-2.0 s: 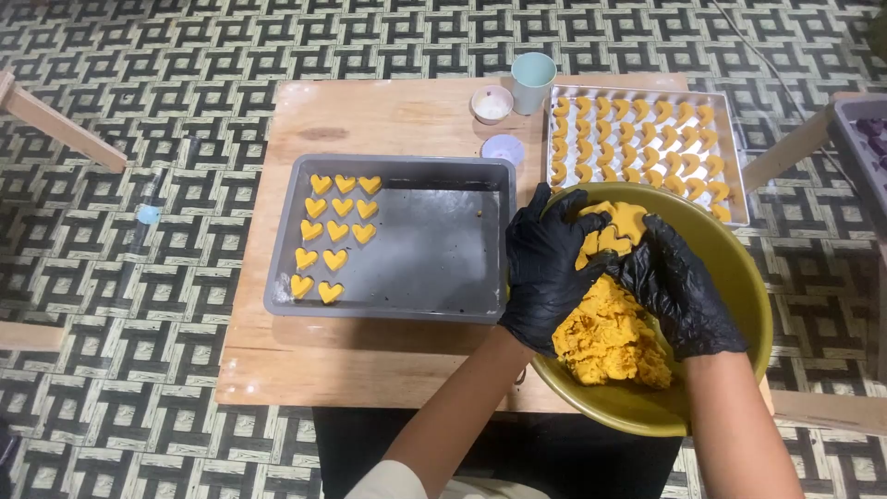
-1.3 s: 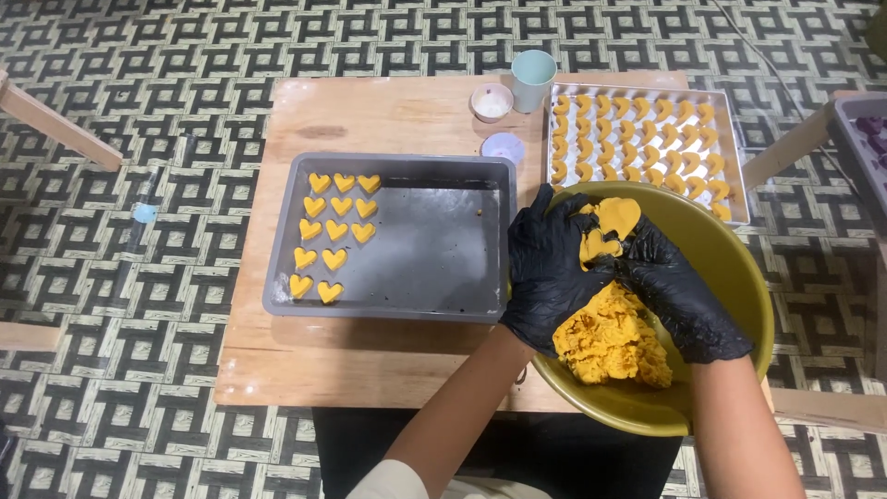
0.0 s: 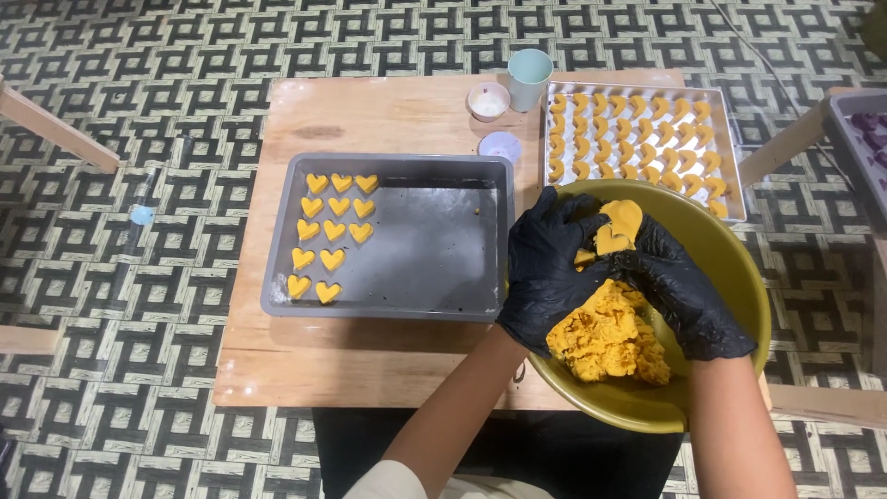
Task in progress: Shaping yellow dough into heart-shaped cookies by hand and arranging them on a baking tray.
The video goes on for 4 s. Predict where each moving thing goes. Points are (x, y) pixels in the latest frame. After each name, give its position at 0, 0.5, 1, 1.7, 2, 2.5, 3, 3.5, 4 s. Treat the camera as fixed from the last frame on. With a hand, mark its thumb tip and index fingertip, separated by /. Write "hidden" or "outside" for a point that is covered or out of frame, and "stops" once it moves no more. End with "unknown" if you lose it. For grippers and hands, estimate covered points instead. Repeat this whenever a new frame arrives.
yellow dough heart: (611, 240) (610, 234) (603, 222) (599, 226) (602, 231) (618, 234) (617, 238) (612, 233) (610, 228)
yellow dough trimmings: (624, 215) (628, 287) hidden hidden hidden hidden hidden hidden hidden
left hand: (618, 282)/(614, 206) (620, 243)/(611, 205) (614, 243)/(597, 196) (613, 242)/(598, 196) (614, 246)/(602, 198) (619, 255)/(619, 210) (616, 255)/(619, 211) (615, 248)/(613, 203) (609, 248)/(610, 202)
right hand: (616, 245)/(621, 210) (620, 238)/(611, 213) (591, 255)/(594, 249) (623, 224)/(630, 203) (610, 231)/(615, 215) (605, 222)/(603, 217) (585, 210)/(590, 215) (594, 216)/(598, 220) (614, 222)/(605, 219)

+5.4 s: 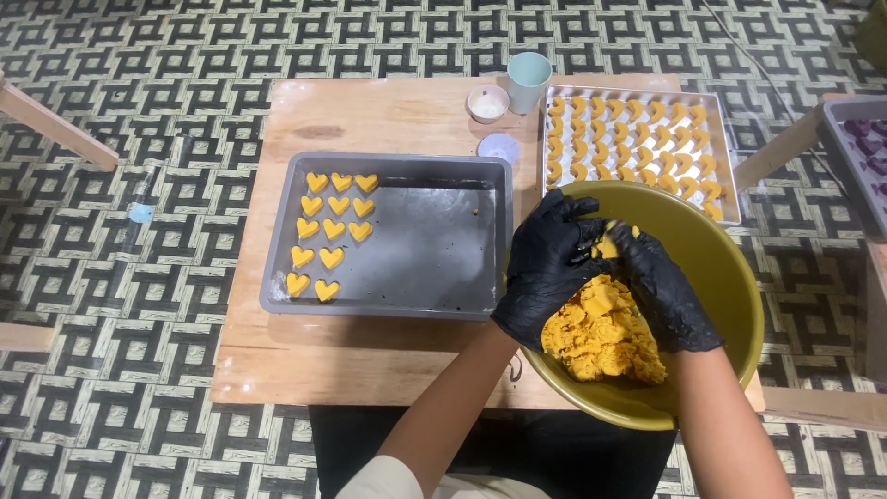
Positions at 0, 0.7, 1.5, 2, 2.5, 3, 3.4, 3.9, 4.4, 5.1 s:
metal heart-shaped cookie cutter: (601, 245) (603, 245) (598, 239) (600, 232) (599, 227) (610, 230) (606, 245) (610, 247) (607, 239) (597, 233)
yellow dough heart: (606, 245) (607, 243) (601, 236) (603, 227) (601, 223) (615, 226) (614, 242) (614, 244) (609, 235) (601, 230)
left hand: (618, 255)/(612, 210) (614, 256)/(611, 218) (607, 248)/(603, 204) (609, 250)/(605, 202) (597, 234)/(599, 198) (606, 238)/(605, 199) (613, 256)/(610, 215) (608, 255)/(616, 217) (611, 243)/(608, 210) (605, 235)/(600, 201)
right hand: (612, 207)/(598, 216) (597, 226)/(590, 220) (566, 265)/(563, 241) (617, 228)/(615, 215) (615, 218)/(612, 220) (684, 223)/(663, 198) (676, 245)/(633, 222) (676, 244)/(646, 224) (627, 245)/(623, 228) (629, 235)/(625, 213)

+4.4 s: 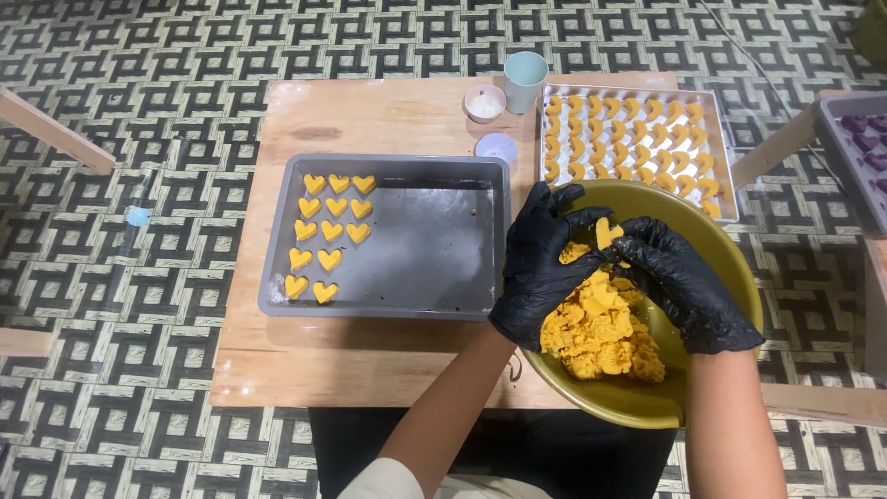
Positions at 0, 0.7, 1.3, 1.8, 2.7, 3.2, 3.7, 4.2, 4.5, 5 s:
right hand: (625, 244)/(622, 227) (627, 234)/(623, 212) (603, 224)/(608, 217) (604, 220)/(607, 225) (568, 233)/(581, 213) (601, 224)/(601, 213) (610, 223)/(607, 220) (591, 219)/(594, 214) (591, 223)/(594, 217) (588, 232)/(592, 223)

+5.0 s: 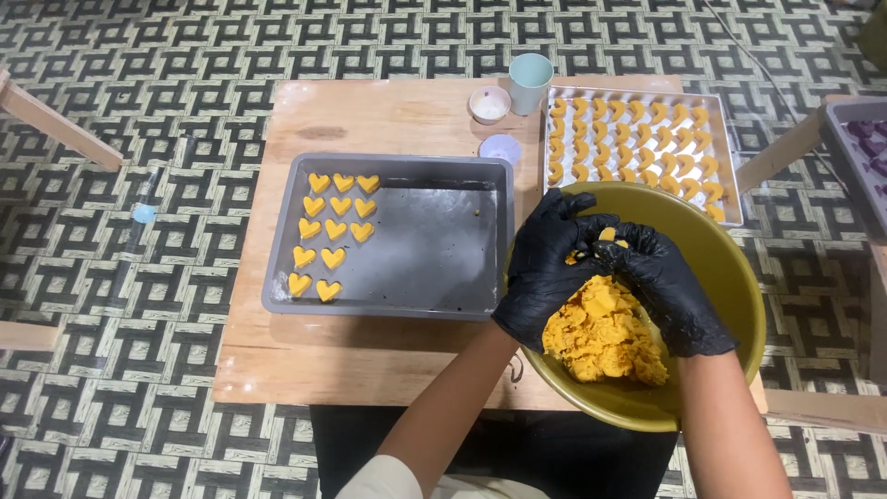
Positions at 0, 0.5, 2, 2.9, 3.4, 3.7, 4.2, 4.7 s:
right hand: (591, 237)/(595, 228) (604, 220)/(605, 225) (587, 231)/(594, 217) (596, 233)/(597, 224) (605, 224)/(601, 219) (604, 226)/(603, 222) (599, 226)/(600, 221) (591, 223)/(596, 222)

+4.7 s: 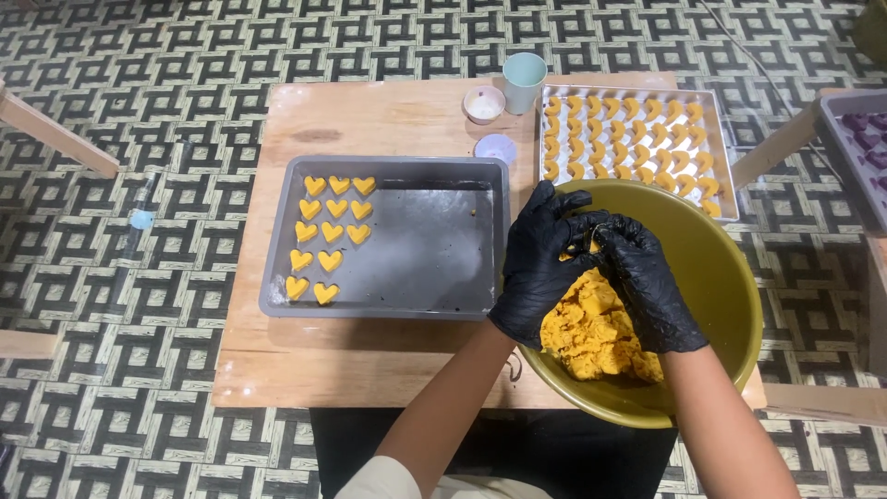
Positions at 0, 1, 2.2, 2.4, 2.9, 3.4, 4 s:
metal heart-shaped cookie cutter: (593, 240) (591, 241) (596, 239) (592, 225) (591, 223) (589, 220) (546, 233)
yellow dough heart: (595, 245) (595, 244) (604, 239) (617, 233) (622, 237) (619, 221) (620, 229)
left hand: (604, 252)/(603, 212) (607, 254)/(605, 212) (613, 253)/(608, 203) (606, 237)/(584, 184) (600, 236)/(586, 192) (597, 237)/(583, 193) (561, 242)/(536, 203)
right hand: (587, 220)/(592, 219) (594, 222)/(597, 214) (612, 213)/(613, 207) (618, 214)/(617, 210) (635, 208)/(615, 214) (611, 221)/(613, 189) (605, 237)/(613, 217)

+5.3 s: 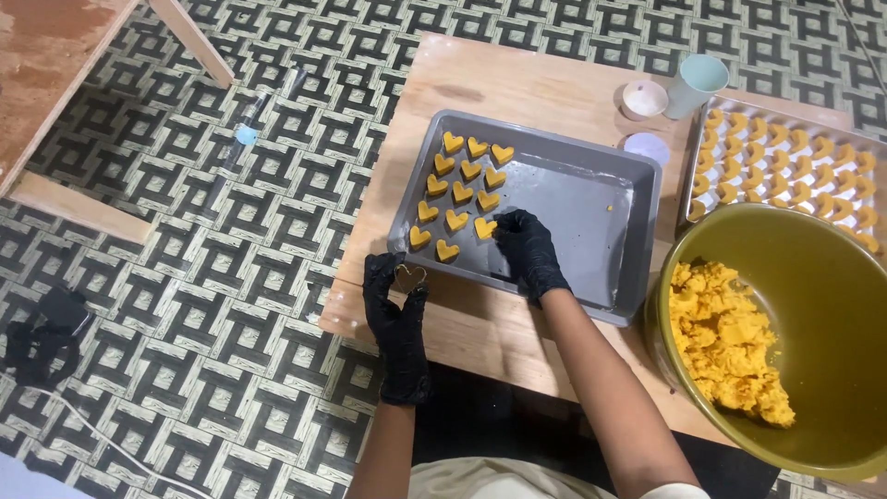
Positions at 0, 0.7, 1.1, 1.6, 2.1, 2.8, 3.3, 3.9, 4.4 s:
metal heart-shaped cookie cutter: (410, 277) (420, 279) (578, 254) (799, 246) (785, 230) (780, 227) (783, 228) stops
small lump of yellow dough: hidden hidden hidden hidden (727, 279) (748, 276) (843, 271) (822, 258) (861, 288)
left hand: (431, 283)/(393, 260) (443, 285)/(407, 258) (590, 279)/(582, 230) (805, 265)/(796, 212) (797, 244)/(783, 199) (805, 243)/(785, 201) (790, 240)/(790, 206) stops
right hand: (490, 234)/(495, 222) (515, 217)/(535, 191) (726, 293)/(730, 243) (714, 286)/(722, 238) (721, 290)/(731, 250) (744, 292)/(752, 247) (838, 251)/(836, 227) (858, 252)/(834, 235) outside/(853, 237)

